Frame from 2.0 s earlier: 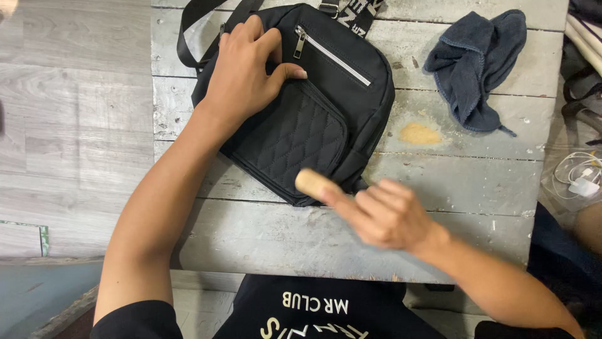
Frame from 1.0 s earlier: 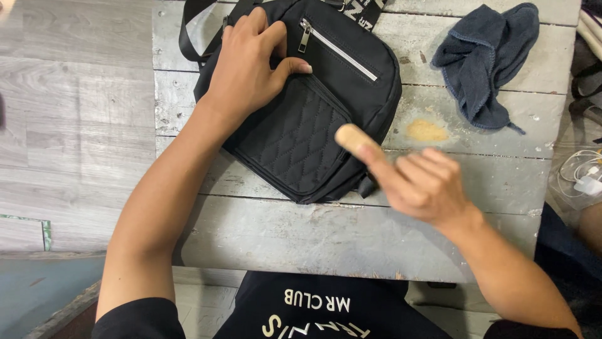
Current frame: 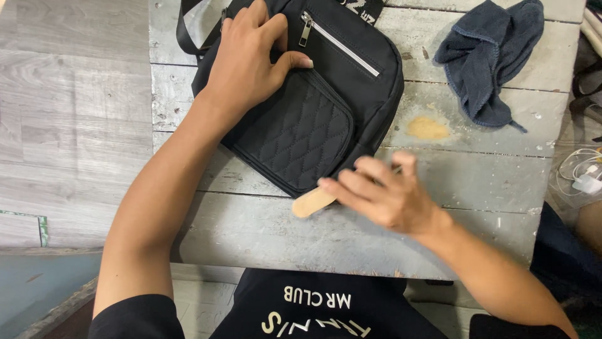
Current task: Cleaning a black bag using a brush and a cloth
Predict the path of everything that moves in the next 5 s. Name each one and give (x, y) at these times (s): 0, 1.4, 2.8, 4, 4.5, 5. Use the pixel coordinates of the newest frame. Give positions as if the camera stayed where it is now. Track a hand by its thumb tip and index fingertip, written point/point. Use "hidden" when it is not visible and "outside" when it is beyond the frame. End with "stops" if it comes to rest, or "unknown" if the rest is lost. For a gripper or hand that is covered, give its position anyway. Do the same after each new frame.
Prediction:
small black quilted backpack: (305, 93) (304, 94) (302, 95) (285, 85) stops
wooden-handled brush: (331, 193) (359, 165) (364, 161) (342, 177) (357, 160) (460, 87)
left hand: (312, 59)/(278, 50) (313, 58)/(279, 50) (314, 65)/(288, 54) (293, 39)/(264, 36) (295, 40)/(264, 36) (298, 34)/(272, 34)
right hand: (331, 188)/(323, 177) (364, 149)/(357, 146) (371, 152)/(367, 143) (353, 176)/(345, 165) (366, 164)/(361, 146) (462, 97)/(481, 61)

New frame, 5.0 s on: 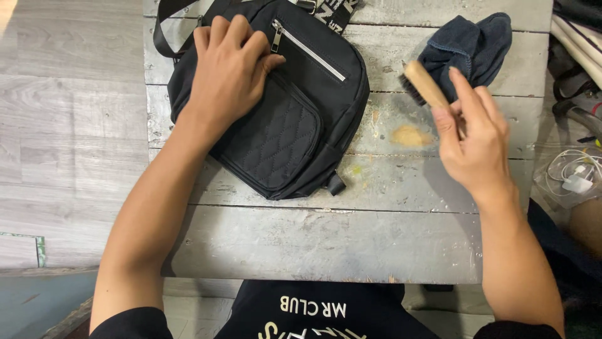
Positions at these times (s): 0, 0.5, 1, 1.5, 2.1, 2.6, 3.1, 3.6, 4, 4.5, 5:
small black quilted backpack: (271, 99) (269, 102) (279, 109) stops
dark blue cloth: (466, 57) (466, 57) (479, 60) (354, 135) (334, 165) (337, 161) (301, 200) (301, 204) (312, 199) (356, 149) (330, 178)
left hand: (283, 54)/(258, 56) (319, 97)/(307, 96) (328, 105)/(318, 103) (327, 106)/(316, 107) (330, 102)/(312, 105) (330, 96)/(310, 103) (330, 95)/(312, 102) (329, 96)/(311, 102) (330, 98)/(309, 103) (332, 97)/(314, 103) (333, 96)/(314, 102)
right hand: (439, 107)/(453, 74) (453, 79)/(479, 56) (487, 88)/(488, 53) (360, 141)/(356, 140) (343, 171)/(334, 176) (341, 169)/(338, 168) (298, 227)/(293, 222) (297, 233)/(302, 227) (309, 219)/(310, 210) (342, 168)/(346, 165) (322, 198)/(323, 196)

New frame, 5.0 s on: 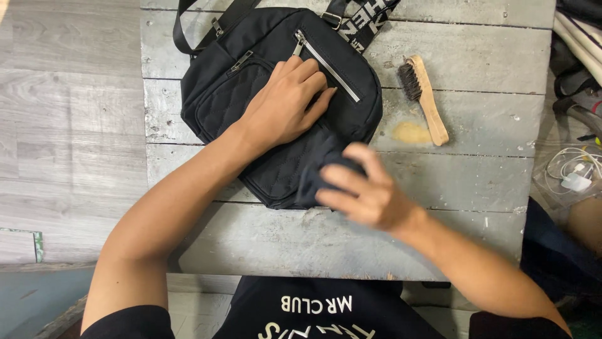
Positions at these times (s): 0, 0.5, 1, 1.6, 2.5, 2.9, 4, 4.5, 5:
small black quilted backpack: (282, 106) (282, 106) (285, 107) (270, 106) (321, 117) (319, 117) stops
wooden-handled brush: (426, 100) (426, 100) (426, 100) (441, 94) (375, 139) (370, 140) (364, 140) (382, 105) (327, 155)
dark blue cloth: (331, 174) (319, 194) (504, 49) (499, 61) stops
left hand: (334, 92)/(316, 98) (333, 91)/(314, 97) (321, 140)/(308, 98) (284, 91)/(255, 78) (320, 83)/(317, 56) (317, 80)/(331, 52) (310, 93)/(324, 61) (302, 106)/(324, 64) (293, 99)/(324, 63)
right hand: (323, 194)/(324, 192) (319, 224)/(318, 223) (493, 86)/(500, 38) (439, 102)/(449, 98) (380, 139)/(369, 119) (375, 143)/(362, 126) (369, 143)/(357, 126) (377, 111)/(374, 88) (332, 159)/(315, 142)

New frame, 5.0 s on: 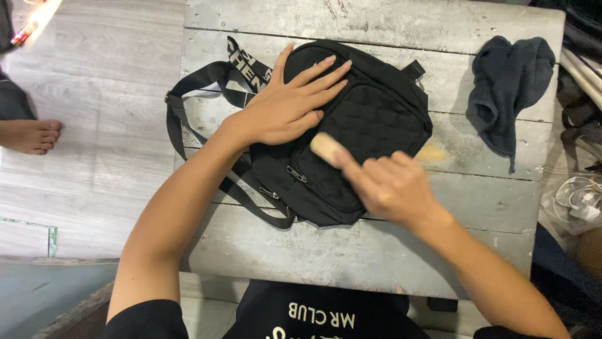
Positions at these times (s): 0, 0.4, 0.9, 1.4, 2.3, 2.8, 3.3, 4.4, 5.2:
wooden-handled brush: (347, 165) (341, 177) (350, 153) (380, 120) (333, 182) (364, 143) (384, 121) (372, 125) (365, 139)
left hand: (319, 113)/(349, 82) (321, 122)/(347, 81) (313, 119)/(349, 82) (324, 104)/(350, 82) stops
right hand: (351, 169)/(337, 152) (348, 179)/(330, 162) (350, 158)/(338, 138) (380, 126)/(375, 103) (335, 185)/(319, 170) (363, 147)/(356, 127) (382, 126)/(379, 106) (371, 126)/(366, 109) (366, 144)/(360, 123)

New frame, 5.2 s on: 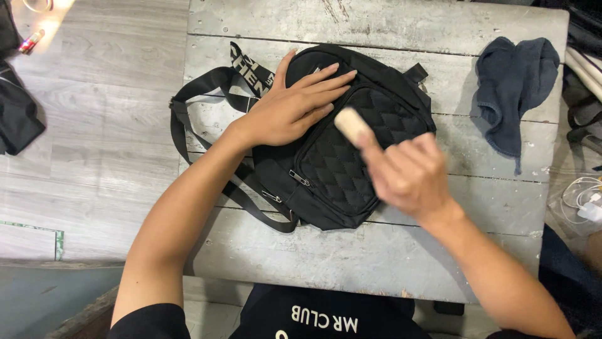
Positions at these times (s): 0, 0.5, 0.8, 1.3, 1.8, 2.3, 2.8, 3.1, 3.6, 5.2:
wooden-handled brush: (368, 143) (340, 184) (363, 153) (337, 185) (376, 136) (385, 127) (350, 166) (389, 126) (374, 145) (367, 155)
left hand: (329, 107)/(352, 83) (331, 107)/(353, 83) (330, 108)/(352, 84) (330, 107)/(352, 84) (330, 108)/(352, 85) (330, 108)/(352, 83) (330, 108)/(352, 82) (331, 109)/(352, 81) (55, 72)/(67, 66) (314, 120)/(333, 98)
right hand: (369, 148)/(363, 127) (347, 184)/(328, 175) (363, 157)/(357, 142) (343, 184)/(325, 175) (382, 135)/(373, 121) (384, 132)/(383, 115) (353, 167)/(344, 155) (390, 134)/(386, 116) (375, 148)/(365, 134) (375, 161)/(362, 147)

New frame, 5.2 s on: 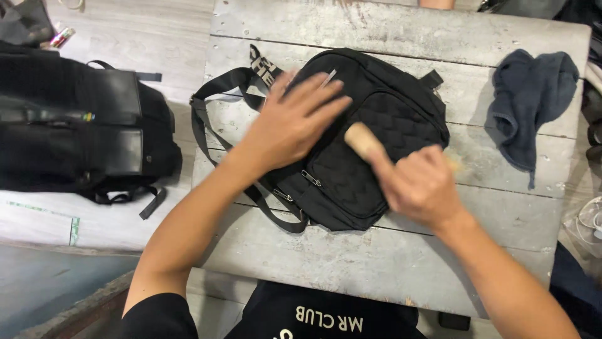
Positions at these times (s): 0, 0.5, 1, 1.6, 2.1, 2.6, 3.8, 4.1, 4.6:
wooden-handled brush: (378, 157) (383, 156) (382, 154) (380, 152) (380, 152) (381, 152) (356, 171) (389, 133) (371, 172)
right hand: (385, 164)/(373, 150) (383, 162)/(374, 149) (383, 158)/(375, 143) (380, 158)/(372, 142) (381, 158)/(373, 141) (382, 157)/(373, 140) (376, 171)/(359, 158) (395, 154)/(377, 133) (383, 174)/(368, 158)

